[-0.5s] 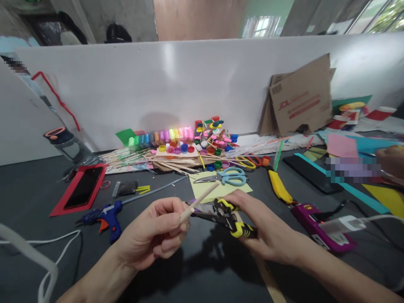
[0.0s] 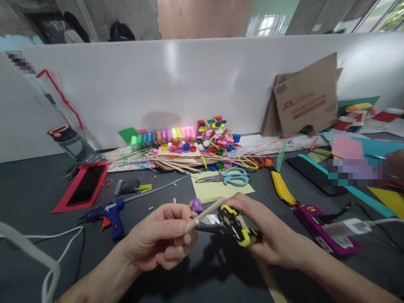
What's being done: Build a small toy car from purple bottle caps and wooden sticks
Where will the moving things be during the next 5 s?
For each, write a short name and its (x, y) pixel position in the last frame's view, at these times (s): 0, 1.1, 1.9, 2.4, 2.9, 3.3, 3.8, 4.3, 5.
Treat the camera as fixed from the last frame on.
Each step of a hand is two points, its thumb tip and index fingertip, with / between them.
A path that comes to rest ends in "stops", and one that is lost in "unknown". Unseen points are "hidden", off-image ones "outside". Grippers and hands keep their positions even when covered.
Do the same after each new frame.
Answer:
yellow and black snips: (230, 224) (231, 212) (227, 221) (226, 227) (219, 225) (217, 223) (216, 223) (215, 221) (216, 226)
thin wooden stick: (206, 213) (207, 185) (195, 184) stops
short wooden stick piece: (189, 226) (185, 199) (170, 193) hidden hidden hidden hidden hidden hidden
left hand: (187, 225)/(186, 231) (185, 199)/(179, 215) (171, 185)/(170, 194) (179, 198)/(177, 219) (178, 197)/(163, 221) (178, 198)/(164, 222) (179, 196)/(165, 219) (178, 195)/(166, 217) (179, 202)/(179, 220)
right hand: (246, 233)/(221, 209) (244, 228)/(225, 204) (237, 241)/(220, 228) (235, 247)/(212, 228) (229, 245)/(207, 219) (227, 244)/(205, 218) (221, 243)/(202, 214) (221, 242)/(199, 215) (224, 246)/(205, 214)

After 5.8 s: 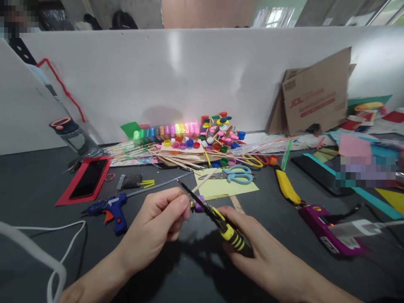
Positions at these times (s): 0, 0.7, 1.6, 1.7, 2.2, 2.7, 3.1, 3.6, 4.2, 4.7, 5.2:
yellow and black snips: (221, 225) (223, 223) (223, 223) (223, 223) (234, 203) (234, 203) (234, 204) (235, 205) (235, 205) (240, 209) (234, 207)
thin wooden stick: (201, 183) (203, 180) (203, 183) (203, 183) (210, 188) (203, 209) (202, 200) (206, 177) (213, 181) stops
short wooden stick piece: hidden hidden hidden hidden hidden hidden (195, 202) (196, 198) (184, 196) (185, 206) (174, 220)
left hand: (191, 193)/(181, 220) (185, 197)/(179, 223) (192, 194)/(186, 221) (191, 193)/(187, 219) (189, 207)/(193, 223) (193, 217)/(196, 227) (191, 202)/(188, 222) (193, 202)/(200, 211) (182, 204)/(188, 214) (183, 212)/(191, 222) (169, 218)/(174, 245)
right hand: (229, 245)/(208, 215) (228, 244)/(210, 212) (229, 242)/(209, 213) (226, 243)/(209, 212) (238, 212)/(239, 198) (218, 208)/(205, 206) (211, 201)/(206, 212) (213, 178)/(214, 187) (232, 198)/(233, 192) (251, 222)/(240, 203) (253, 222)/(239, 200)

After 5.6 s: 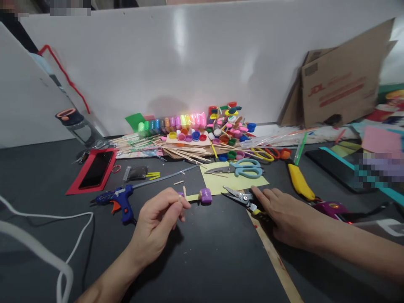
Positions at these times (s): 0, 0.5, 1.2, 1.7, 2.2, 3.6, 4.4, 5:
yellow and black snips: (247, 201) (250, 196) (224, 169) (227, 172) (229, 173) (236, 173) (238, 175) (241, 172)
short wooden stick piece: (181, 199) (197, 185) hidden hidden hidden hidden (194, 184) (195, 182)
left hand: (179, 201)/(190, 211) (193, 186)/(207, 198) (184, 179)/(191, 192) (186, 181)/(197, 190) (187, 178)/(200, 189) (193, 182)/(203, 196) (194, 184)/(199, 208) (192, 179)/(196, 203)
right hand: (272, 220)/(249, 191) (247, 212)/(224, 179) (229, 198)/(212, 176) (232, 199)/(214, 176) (233, 201)/(215, 174) (237, 200)/(220, 177) (236, 200)/(220, 179) (239, 196)/(224, 183)

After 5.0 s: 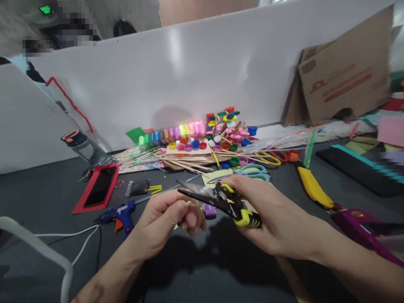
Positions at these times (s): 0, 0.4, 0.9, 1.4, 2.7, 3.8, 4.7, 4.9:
yellow and black snips: (226, 204) (224, 207) (224, 201) (224, 204) (236, 179) (224, 203) (225, 202) (226, 206)
short wooden stick piece: (189, 203) (187, 201) (185, 198) hidden (185, 184) hidden (188, 200) (188, 200)
left hand: (185, 200)/(192, 226) (185, 203)/(196, 221) (182, 198)/(195, 210) (185, 197)/(192, 215) (185, 183)/(195, 180) (188, 191)/(180, 194) (189, 197)/(179, 198) (188, 198)/(178, 199)
right hand: (241, 213)/(223, 199) (243, 215)/(223, 199) (238, 211)/(223, 197) (246, 212)/(226, 199) (246, 192)/(234, 177) (242, 211)/(222, 187) (241, 210)/(228, 195) (244, 214)/(227, 197)

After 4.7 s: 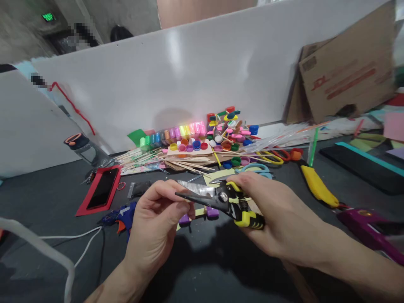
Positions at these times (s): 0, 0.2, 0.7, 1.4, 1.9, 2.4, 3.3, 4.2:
yellow and black snips: (227, 203) (228, 206) (228, 204) (226, 207) (230, 200) (227, 206) (238, 194) (246, 173)
short wooden stick piece: (189, 201) (189, 201) (189, 199) (187, 199) (187, 197) (185, 199) (190, 196) (180, 192)
left hand: (191, 198)/(180, 199) (189, 199)/(179, 200) (189, 198)/(180, 201) (187, 193)/(182, 191) (188, 192)/(182, 196) (189, 194)/(179, 195) (193, 195)/(189, 191) (185, 190)/(184, 185)
right hand: (244, 211)/(230, 195) (247, 215)/(229, 197) (242, 213)/(226, 199) (244, 219)/(228, 204) (247, 212)/(233, 200) (246, 216)/(232, 203) (244, 205)/(235, 191) (249, 186)/(242, 165)

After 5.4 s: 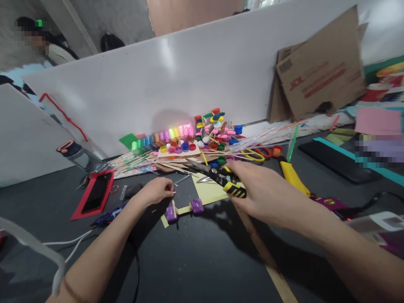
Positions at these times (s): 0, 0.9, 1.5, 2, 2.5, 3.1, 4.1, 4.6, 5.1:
yellow and black snips: (221, 178) (231, 220) (231, 220) (231, 220) (240, 214) (233, 217) (208, 226) (208, 222) (207, 218)
thin wooden stick: hidden (211, 181) (181, 222) (171, 220) (172, 228) (177, 227) (179, 227) (177, 223) (176, 220)
short wooden stick piece: (173, 193) (174, 203) (170, 220) (166, 221) (166, 230) (171, 228) (174, 227) (172, 222) (171, 220)
left hand: (175, 191)/(175, 185) (175, 203)/(177, 207) (176, 220)/(177, 219) (171, 219)/(173, 223) (170, 228)/(174, 231) (174, 224)/(180, 228) (175, 224)/(182, 229) (175, 220)/(183, 228) (172, 219)/(175, 221)
right hand: (233, 190)/(229, 179) (208, 186)/(209, 179) (182, 227)/(185, 232) (191, 216)/(189, 220) (259, 225)/(242, 205) (245, 228)/(223, 201) (232, 234)/(205, 211) (230, 228)/(206, 209) (226, 226)/(205, 209)

